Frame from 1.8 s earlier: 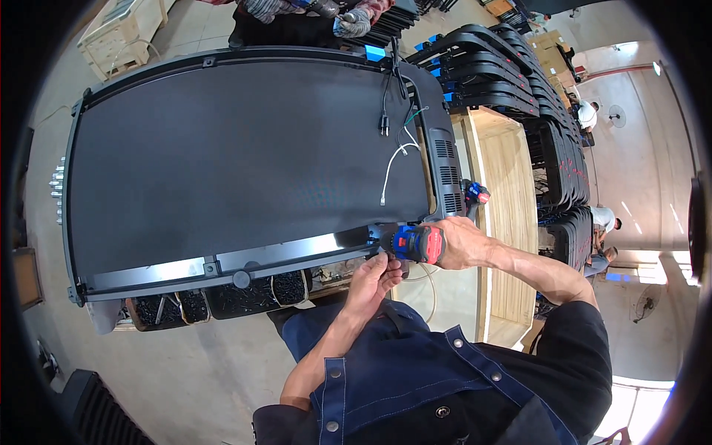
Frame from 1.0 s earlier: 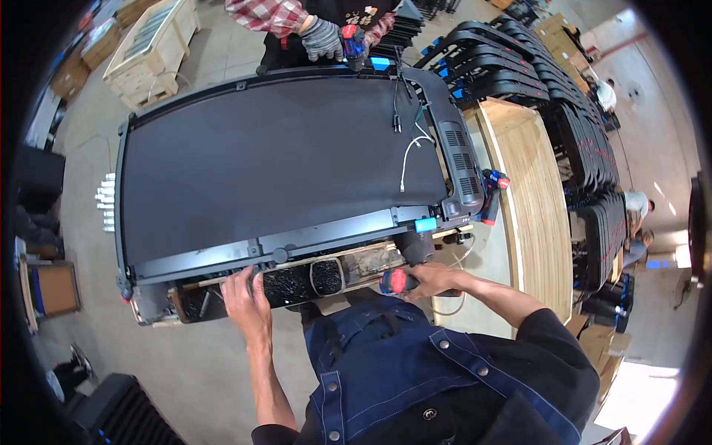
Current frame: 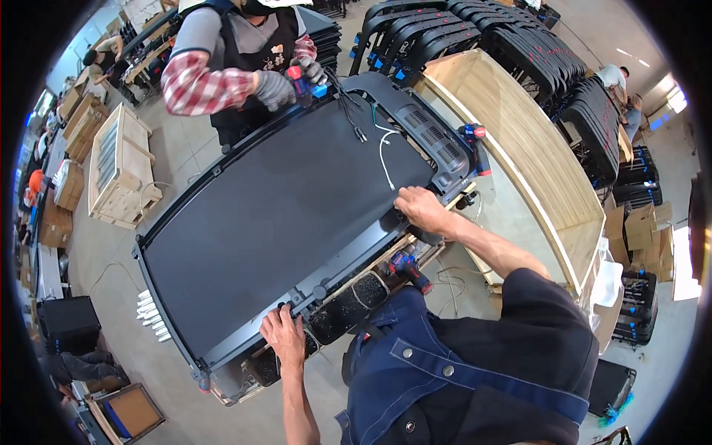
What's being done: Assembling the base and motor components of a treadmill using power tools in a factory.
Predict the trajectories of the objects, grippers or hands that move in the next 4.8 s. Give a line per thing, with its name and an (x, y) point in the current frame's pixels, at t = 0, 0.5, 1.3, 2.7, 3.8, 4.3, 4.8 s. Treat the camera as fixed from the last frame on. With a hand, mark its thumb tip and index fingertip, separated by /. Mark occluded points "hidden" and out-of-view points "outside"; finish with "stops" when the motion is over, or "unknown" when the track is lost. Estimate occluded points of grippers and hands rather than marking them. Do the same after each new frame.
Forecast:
assembled black treadmill base with motor cover: (303, 217) (291, 209) (247, 337) (150, 427) (120, 429) (120, 422) (132, 428)
left hand: (298, 319)/(286, 306) (291, 319)/(289, 317) outside outside outside outside outside/(147, 444)
right hand: (406, 208)/(404, 206) (356, 242)/(344, 250) (254, 285)/(252, 296) (142, 397)/(140, 396) (99, 394)/(102, 397) (143, 408)/(147, 408) outside

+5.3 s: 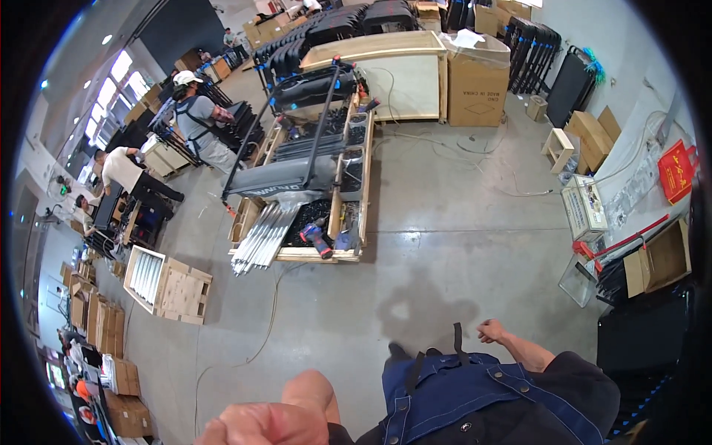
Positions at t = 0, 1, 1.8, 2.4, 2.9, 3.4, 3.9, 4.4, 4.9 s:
long black support bar: hidden hidden (313, 158) (385, 127) (343, 89) (293, 114) (298, 126) (301, 127) hidden
running deck board with black belt: hidden (252, 81) (252, 81) (252, 81) (252, 81) (252, 81) (252, 81) (277, 107) (286, 120)
left hand: outside (376, 285)/(377, 287) (437, 230)/(441, 231) (346, 157)/(351, 162) (300, 93)/(302, 99) (310, 125)/(313, 131) (295, 124)/(289, 136) (257, 120)/(260, 125) (287, 145)/(289, 147)
right hand: (478, 330)/(478, 332) (357, 177)/(358, 177) (314, 158)/(316, 161) (408, 101)/(415, 105) (381, 81)/(384, 87) (309, 111)/(303, 115) (306, 124)/(298, 127) (310, 125)/(301, 128) (314, 66)/(314, 74)

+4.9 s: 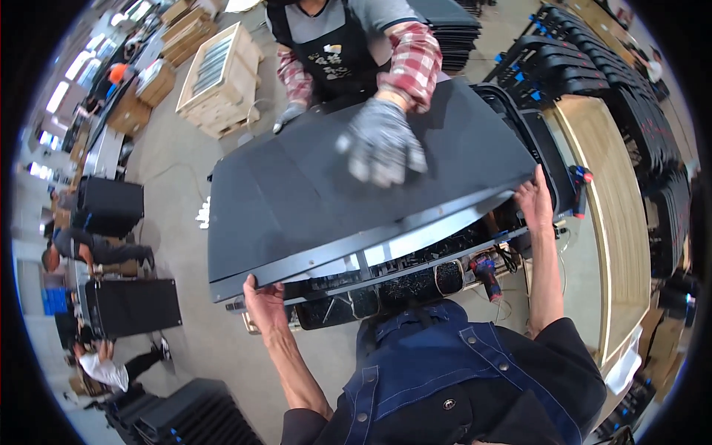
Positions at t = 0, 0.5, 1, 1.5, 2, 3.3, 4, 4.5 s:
running deck board with black belt: (362, 184) (354, 192) (354, 190) (365, 203) (386, 201) (357, 197) stops
black pneumatic screwdriver: hidden hidden hidden hidden hidden (574, 239) (566, 319) (445, 286)
left hand: (248, 275)/(255, 271) (262, 292)/(269, 290) (276, 310)/(287, 315) (261, 304)/(275, 283) (259, 299)/(275, 288) (339, 332)/(339, 337) (323, 308)/(320, 307) (359, 315)/(364, 312)
right hand: (531, 171)/(519, 172) (521, 206)/(521, 217) (518, 223)/(520, 225) (516, 231)/(527, 230) (518, 227)/(513, 226) (566, 241)/(568, 236) (584, 307)/(569, 289) (451, 272)/(445, 242)

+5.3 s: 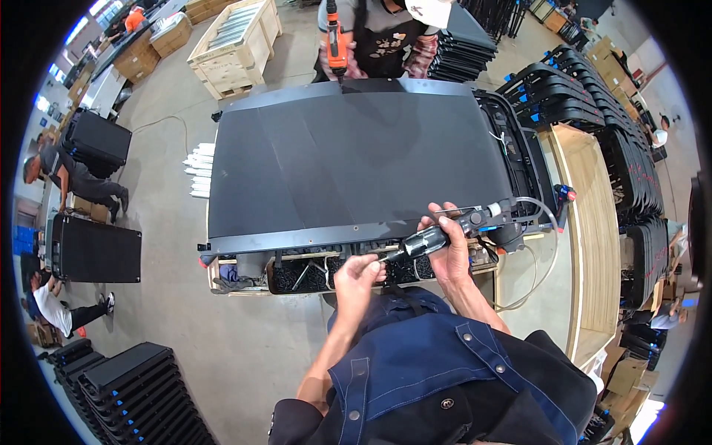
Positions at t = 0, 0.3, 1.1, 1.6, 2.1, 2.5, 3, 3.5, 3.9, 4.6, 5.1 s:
black pneumatic screwdriver: (447, 231) (403, 208) (355, 197) (365, 206) (365, 206) (365, 206) (365, 206) (365, 206) (365, 206) (376, 214) (388, 207)
silver L-shaped socket wrench: (303, 276) (303, 276) (303, 276) (307, 296) (312, 318) (321, 334) (370, 327) (375, 296) (359, 327) (362, 272) (369, 268)
left hand: (374, 261)/(374, 257) (354, 226)/(371, 227) (311, 229)/(317, 228) (309, 274)/(306, 271) (309, 302)/(308, 288) (319, 297)/(328, 300) (360, 293)/(358, 288) (375, 292)/(367, 285) (373, 281)/(368, 284) (368, 230)/(372, 232) (367, 231)/(367, 228)
right hand: (443, 219)/(446, 203) (373, 217)/(382, 188) (339, 230)/(333, 186) (342, 285)/(343, 283) (348, 285)/(348, 283) (337, 281)/(336, 282) (371, 281)/(363, 282) (389, 282)/(378, 283) (384, 273)/(378, 271) (350, 248)/(340, 192) (352, 228)/(352, 204)

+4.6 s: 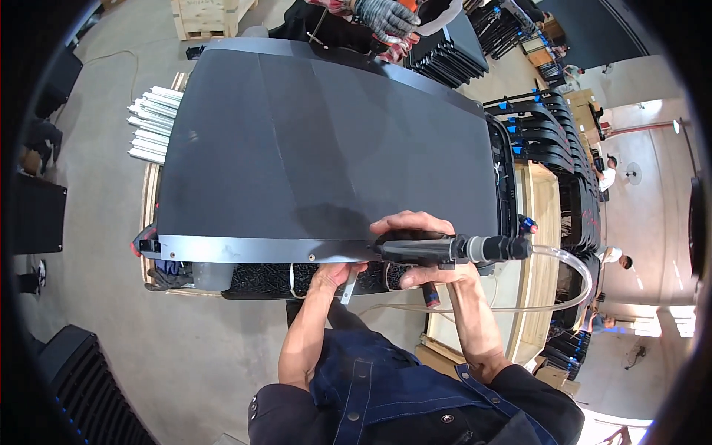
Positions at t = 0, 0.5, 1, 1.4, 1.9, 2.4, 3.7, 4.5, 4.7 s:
black pneumatic screwdriver: (434, 249) (435, 239) (431, 240) (431, 238) (426, 233) (472, 240) (479, 265) (491, 262) (491, 262)
orange pneumatic screwdriver: hidden hidden hidden hidden hidden hidden (453, 266) (461, 280) (467, 276)
silver L-shaped socket wrench: (349, 287) (356, 282) (357, 280) (359, 275) (289, 284) (268, 277) stops
left hand: (358, 238)/(361, 240) (355, 237)/(353, 234) (355, 238)/(353, 231) (355, 240)/(352, 231) (317, 259)/(315, 255) (317, 251)/(320, 247) (313, 334)/(315, 337) (342, 281)/(335, 266) (341, 288)/(329, 271)
right hand: (400, 286)/(391, 211) (397, 259)/(404, 230) (394, 265)/(400, 236) (396, 270)/(396, 233) (386, 243)/(399, 212) (480, 234)/(473, 213) (476, 270)/(479, 270) (450, 272)/(451, 270) (459, 274)/(460, 270)

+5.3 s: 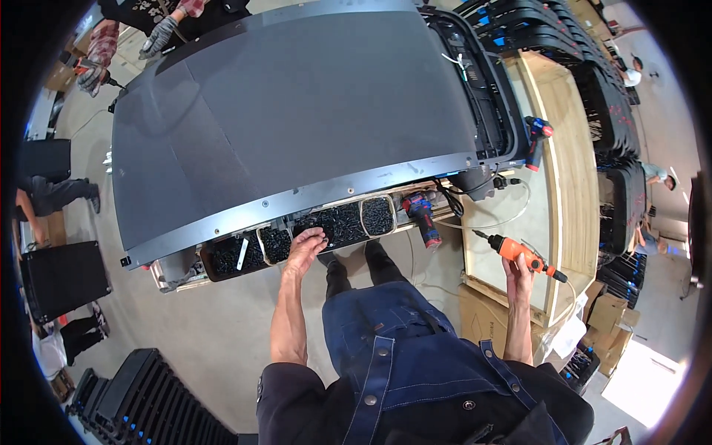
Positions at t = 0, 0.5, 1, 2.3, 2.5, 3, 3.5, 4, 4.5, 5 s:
orange pneumatic screwdriver: (518, 254) (535, 284) (511, 306) (477, 254) (483, 236) (514, 218) (541, 171) (521, 138) (508, 138) (506, 133)
left hand: (317, 239)/(319, 231) (314, 226)/(318, 230) (327, 239)/(320, 235) (348, 252)/(353, 251) (368, 254)/(373, 254) (404, 230)/(408, 229) (457, 162)/(461, 163) (456, 160)/(460, 161) (446, 201)/(452, 199) (437, 206)/(441, 200)
right hand: (522, 255)/(521, 245) (560, 277)/(548, 265) (521, 298)/(519, 281) (484, 251)/(485, 222) (488, 231)/(490, 205) (514, 217)/(519, 193) (527, 167)/(538, 145) (504, 141)/(507, 123) (486, 151)/(488, 127) (488, 151)/(490, 129)

